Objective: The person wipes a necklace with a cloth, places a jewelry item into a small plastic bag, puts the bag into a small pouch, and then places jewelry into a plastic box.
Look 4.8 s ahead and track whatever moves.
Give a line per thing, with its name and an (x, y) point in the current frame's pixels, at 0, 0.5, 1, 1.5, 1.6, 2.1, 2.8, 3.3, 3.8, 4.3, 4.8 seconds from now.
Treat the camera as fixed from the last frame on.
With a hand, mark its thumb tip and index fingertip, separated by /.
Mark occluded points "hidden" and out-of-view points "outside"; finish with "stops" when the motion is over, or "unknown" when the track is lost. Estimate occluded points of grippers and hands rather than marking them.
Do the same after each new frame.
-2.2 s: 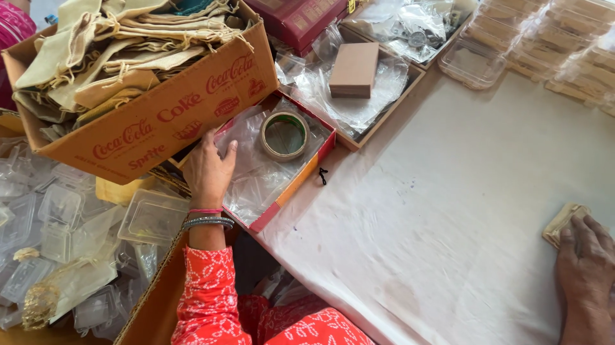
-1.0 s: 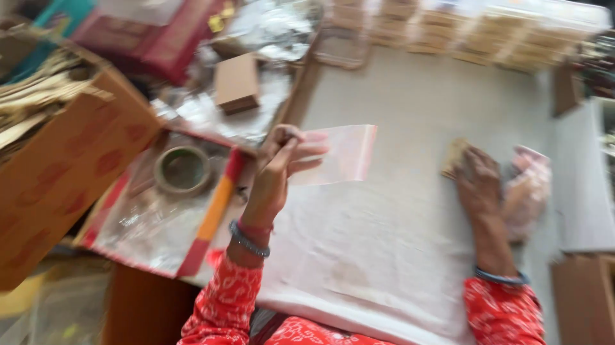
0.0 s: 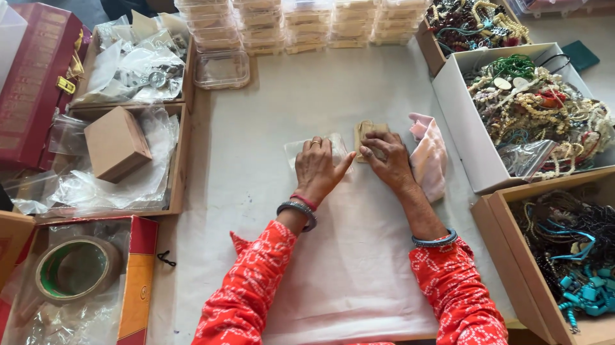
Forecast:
small clear zip bag: (317, 156) (316, 156) (325, 151) (338, 145) (340, 153) (343, 156) (343, 155) (342, 161) (329, 167) (328, 168) (329, 174)
left hand: (354, 157)/(329, 150) (340, 153)/(335, 155) (349, 153)/(344, 155) (348, 150)/(344, 147) (359, 159)/(351, 134) (368, 186)/(356, 134) (369, 177)/(347, 124) (364, 191)/(337, 130) (349, 185)/(324, 138) (352, 197)/(327, 140) (354, 202)/(334, 144)
right hand: (362, 149)/(364, 141) (361, 151)/(363, 142) (357, 151)/(362, 145) (366, 154)/(368, 150) (367, 154)/(369, 149) (366, 154)/(367, 147) (361, 155)/(364, 152) (352, 160)/(355, 157) (338, 170)/(340, 168) (340, 170)/(341, 168) (335, 173)/(329, 167)

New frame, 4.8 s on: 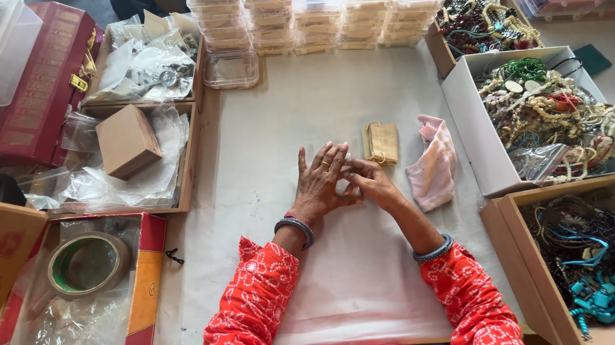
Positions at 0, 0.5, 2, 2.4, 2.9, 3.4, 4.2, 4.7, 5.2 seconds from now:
small clear zip bag: (338, 174) (321, 178) (315, 176) (315, 177) (305, 179) (305, 180) (300, 162) (298, 173) (300, 171)
tan drawstring pouch: (381, 143) (381, 143) (386, 146) (375, 145) (344, 165) (342, 173) (337, 185) (336, 180) (335, 185)
left hand: (363, 204)/(343, 144) (347, 199)/(328, 146) (345, 193)/(321, 141) (346, 195)/(322, 141) (345, 193)/(318, 140) (324, 171)/(315, 161) (319, 169)/(316, 170) (323, 172)/(320, 173) (323, 171)/(320, 172)
right hand: (344, 174)/(337, 168) (348, 172)/(339, 164) (405, 160)/(395, 139) (382, 152)/(383, 146) (352, 170)/(353, 154) (354, 178)/(351, 168) (346, 187)/(339, 178) (344, 184)/(343, 169) (334, 200)/(332, 173)

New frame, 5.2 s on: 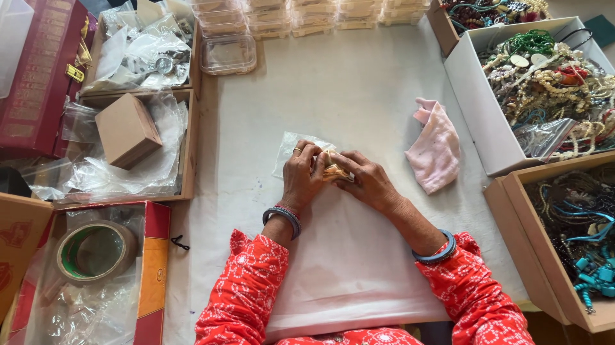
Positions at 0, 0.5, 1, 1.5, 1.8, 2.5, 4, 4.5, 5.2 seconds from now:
small clear zip bag: (300, 153) (312, 143) (314, 137) (313, 139) (309, 138) (314, 137) (311, 148) stops
tan drawstring pouch: (335, 167) (343, 156) (348, 155) (345, 157) (341, 155) (344, 159) (347, 159) (351, 167) (358, 158)
left hand: (323, 153)/(319, 154) (333, 158)/(329, 157) (336, 159)/(333, 157) (331, 155)/(328, 156) stops
right hand: (335, 182)/(332, 154) (343, 165)/(346, 150) (340, 164)/(348, 148) (338, 166)/(346, 146) (336, 174)/(334, 162) (341, 160)/(351, 150) (353, 153)/(351, 150) (356, 167)/(358, 159) (359, 163)/(361, 144)

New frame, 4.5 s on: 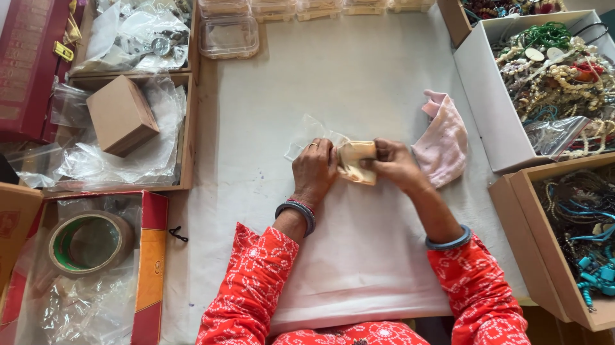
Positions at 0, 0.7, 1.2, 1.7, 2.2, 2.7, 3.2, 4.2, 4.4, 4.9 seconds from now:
small clear zip bag: (313, 141) (313, 143) (315, 147) (326, 142) (319, 140) (329, 140) (337, 147) (336, 146) (337, 145) (343, 148)
tan drawstring pouch: (357, 161) (366, 152) (355, 169) (364, 166) (351, 151) (333, 143) (332, 148) (330, 149) (330, 149) (340, 154)
left hand: (335, 148)/(330, 151) (336, 147)/(331, 150) (338, 148)/(334, 147) (351, 156)/(349, 153) (341, 147)/(338, 146) (355, 152)/(351, 152) (366, 159)/(363, 154) (324, 137)/(328, 133) (323, 137)/(325, 133) (323, 136)/(324, 138)
right hand: (364, 161)/(365, 153) (367, 157)/(369, 138) (360, 164)/(355, 153) (367, 156)/(368, 154) (355, 159)/(364, 143) (358, 157)/(353, 154) (359, 159)/(355, 155) (366, 145)/(359, 139) (378, 137)/(362, 140) (371, 142)/(376, 125)

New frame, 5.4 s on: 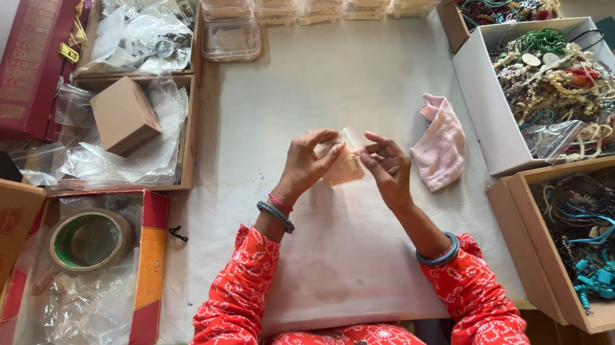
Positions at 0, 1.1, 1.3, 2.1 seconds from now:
left hand: (340, 146)/(336, 132) (344, 145)/(345, 145) (327, 136)/(328, 138) (331, 151)/(333, 154)
right hand: (366, 154)/(367, 134) (362, 153)/(361, 153) (366, 150)/(365, 151) (367, 146)/(363, 140)

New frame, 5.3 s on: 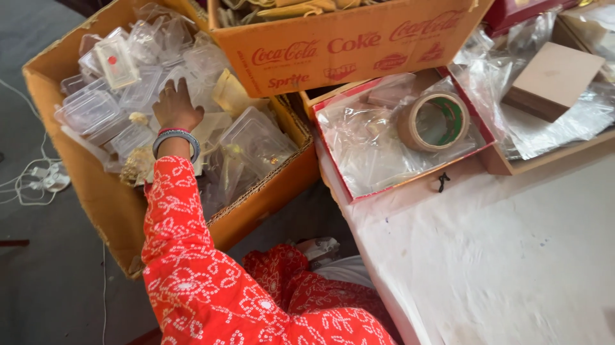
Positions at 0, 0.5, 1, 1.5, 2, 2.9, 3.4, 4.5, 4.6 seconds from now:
clear hinged plastic box: hidden (131, 63) (321, 175) (578, 326) (601, 333) outside outside outside outside
left hand: (202, 108)/(181, 77) (115, 80)/(111, 89) unknown

